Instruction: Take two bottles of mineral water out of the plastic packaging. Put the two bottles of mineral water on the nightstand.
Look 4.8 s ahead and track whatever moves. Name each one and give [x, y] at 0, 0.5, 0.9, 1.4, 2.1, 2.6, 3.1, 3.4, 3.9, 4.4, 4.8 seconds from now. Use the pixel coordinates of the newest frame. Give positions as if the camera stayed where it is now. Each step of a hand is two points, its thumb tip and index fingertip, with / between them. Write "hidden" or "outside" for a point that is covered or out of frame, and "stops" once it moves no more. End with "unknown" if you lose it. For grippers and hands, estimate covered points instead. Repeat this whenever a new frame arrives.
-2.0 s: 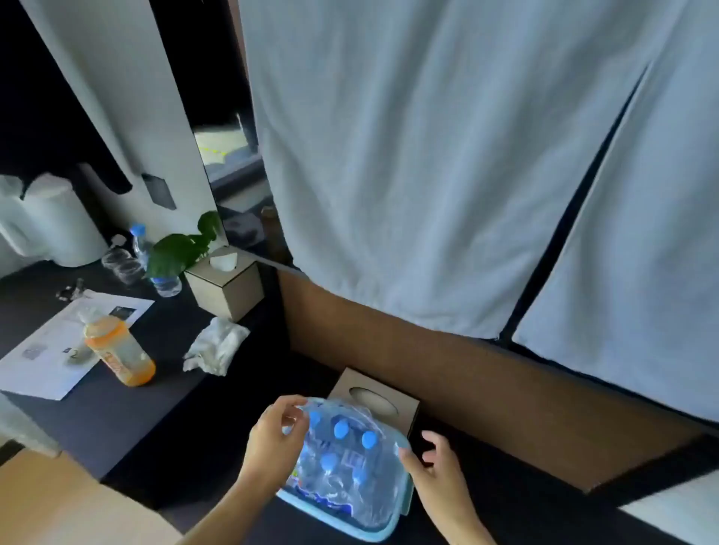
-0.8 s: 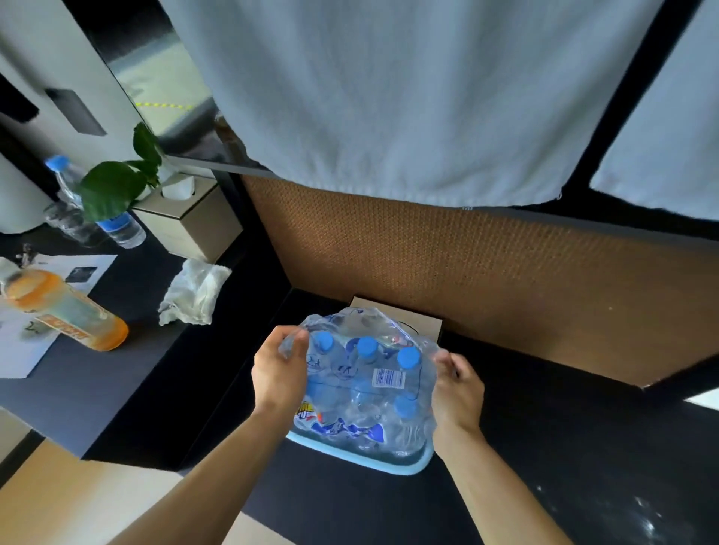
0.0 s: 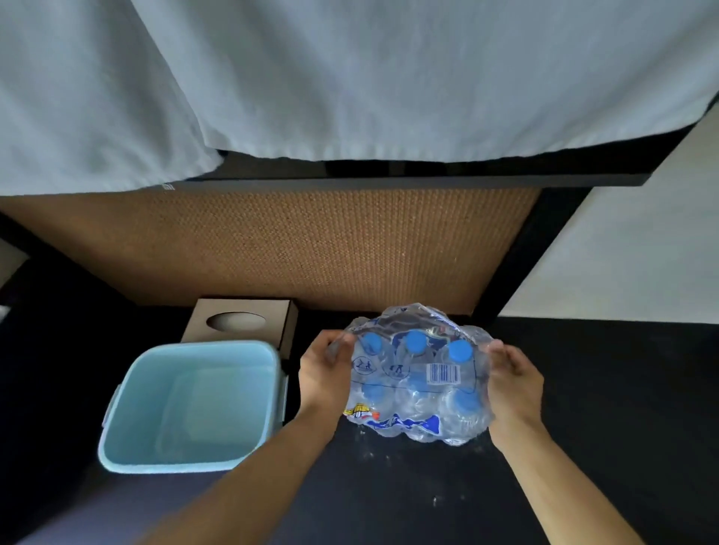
plastic-wrapped pack of water bottles: [416, 376] [437, 380] [435, 389] [438, 394] [438, 394] [438, 394] hidden hidden hidden hidden hidden
blue-capped water bottle: [372, 357] [392, 363] [390, 366] [396, 362] [396, 362] [511, 278] hidden hidden hidden hidden hidden
blue-capped water bottle: [415, 357] [432, 368] [432, 371] [436, 367] [432, 368] [570, 306] hidden hidden hidden hidden hidden
blue-capped water bottle: [416, 397] [429, 405] [432, 410] [429, 413] [429, 413] [429, 413] hidden hidden hidden hidden hidden
blue-capped water bottle: [456, 366] [473, 374] [473, 375] [476, 378] [476, 378] [476, 378] hidden hidden hidden hidden hidden
left hand: [350, 337]/[353, 344] [365, 342]/[368, 347] [365, 348]/[367, 351] [362, 313]/[367, 302] [402, 361]/[386, 342] [553, 250]/[532, 235] unknown
right hand: [495, 342]/[479, 350] [510, 355]/[493, 364] [511, 365]/[492, 371] [505, 306]/[496, 303] [423, 361]/[436, 347] [559, 283]/[578, 251] unknown

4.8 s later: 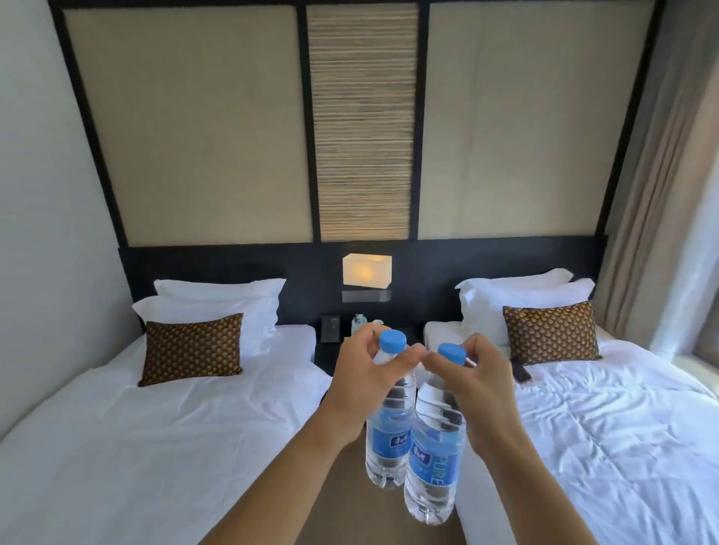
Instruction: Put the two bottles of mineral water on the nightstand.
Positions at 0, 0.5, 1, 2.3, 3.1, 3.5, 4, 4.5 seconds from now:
blue-capped water bottle: [390, 414] [395, 278] [393, 246] [392, 319] stops
blue-capped water bottle: [437, 438] [420, 281] [404, 248] [400, 319] stops
left hand: [420, 344]/[399, 334] [405, 249]/[396, 253] [402, 231]/[395, 234] [397, 306]/[395, 307] [397, 315]/[394, 306] stops
right hand: [422, 354]/[455, 364] [411, 249]/[426, 258] [401, 232]/[409, 236] [398, 305]/[403, 307] [398, 310]/[403, 307] stops

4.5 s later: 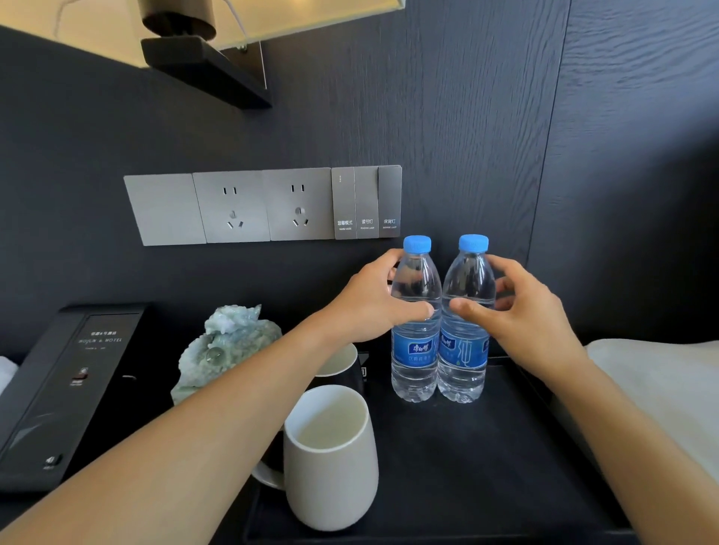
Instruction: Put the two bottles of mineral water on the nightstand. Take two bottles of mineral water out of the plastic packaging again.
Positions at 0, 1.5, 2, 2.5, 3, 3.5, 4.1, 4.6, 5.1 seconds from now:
blue-capped water bottle: [416, 321] [416, 320] [416, 320] [451, 230] hidden hidden hidden hidden hidden
blue-capped water bottle: [466, 323] [466, 322] [466, 322] [505, 222] hidden hidden hidden hidden hidden
left hand: [429, 311]/[421, 260] [439, 309]/[411, 260] [440, 310]/[408, 261] [654, 166]/[671, 138] unknown
right hand: [455, 302]/[476, 255] [464, 308]/[479, 268] [459, 309]/[479, 269] [678, 149]/[645, 169] unknown

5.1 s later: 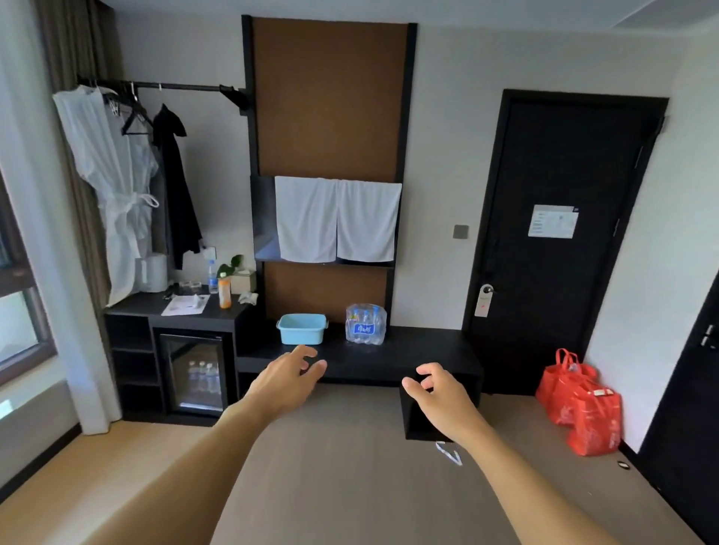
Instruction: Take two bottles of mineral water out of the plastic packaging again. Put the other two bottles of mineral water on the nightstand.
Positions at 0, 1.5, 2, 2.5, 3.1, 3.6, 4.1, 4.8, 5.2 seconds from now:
blue-capped water bottle: hidden [365, 316] [365, 316] [365, 316] [365, 313] [366, 317] [370, 280] [416, 244] [433, 277]
blue-capped water bottle: hidden [376, 314] [376, 314] [376, 314] [374, 315] [374, 317] [380, 286] [422, 247] [426, 284]
left hand: [323, 359]/[316, 354] [354, 250]/[353, 250] [361, 266]/[361, 264] [360, 296]/[363, 297] [368, 310]/[369, 313] [367, 316]/[364, 316] [375, 278]/[371, 279] [433, 233]/[426, 235] [446, 255]/[440, 261]
right hand: [405, 378]/[415, 371] [376, 247]/[378, 250] [380, 266]/[381, 269] [374, 296]/[374, 298] [373, 310]/[376, 309] [371, 313]/[376, 312] [378, 280]/[382, 281] [426, 233]/[429, 238] [435, 255]/[436, 271]

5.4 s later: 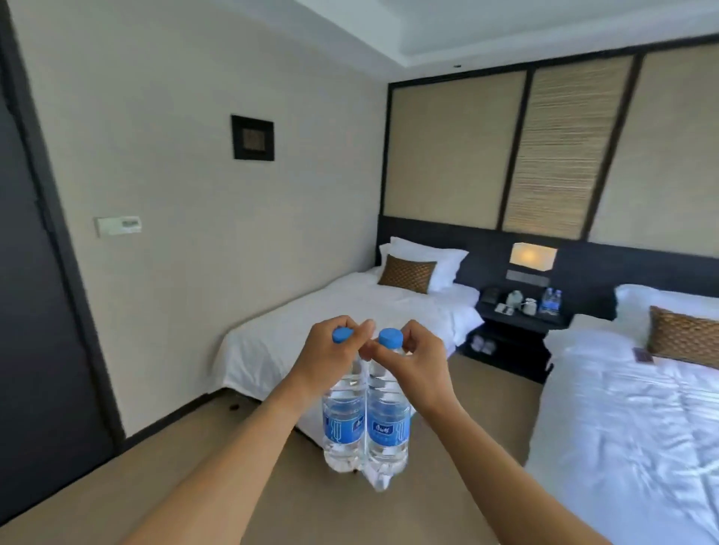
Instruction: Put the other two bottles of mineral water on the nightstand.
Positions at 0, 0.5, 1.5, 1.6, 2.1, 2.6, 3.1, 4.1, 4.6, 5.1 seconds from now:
blue-capped water bottle: [344, 405] [559, 327] [539, 233] [536, 230] [534, 227] [555, 247] [555, 283] [550, 303] stops
blue-capped water bottle: [389, 406] [595, 331] [556, 233] [552, 230] [545, 225] [565, 242] [563, 282] [559, 304] stops
left hand: [370, 326]/[361, 351] [587, 275]/[574, 289] [555, 207]/[550, 213] [550, 206]/[546, 211] [549, 212]/[543, 212] [567, 235]/[562, 238] [564, 274]/[560, 275] [559, 291]/[555, 292] [556, 293]/[555, 292] [554, 294]/[553, 294]
right hand: [366, 346]/[403, 356] [587, 286]/[614, 301] [555, 212]/[565, 218] [552, 211]/[561, 217] [546, 211]/[549, 213] [565, 233]/[566, 234] [562, 274]/[564, 274] [559, 293]/[560, 294] stops

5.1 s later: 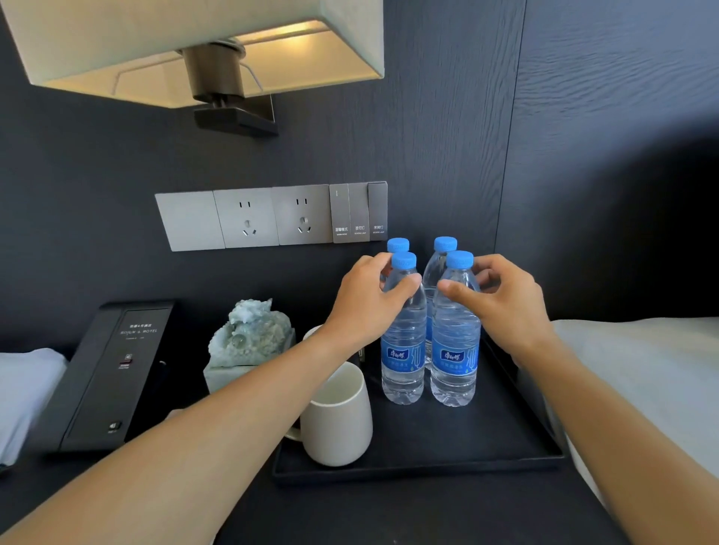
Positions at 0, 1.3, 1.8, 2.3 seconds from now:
left hand: [414, 272]/[405, 268] [423, 312]/[401, 262] [420, 317]/[401, 268] [422, 313]/[393, 253]
right hand: [444, 279]/[462, 267] [436, 309]/[459, 270] stops

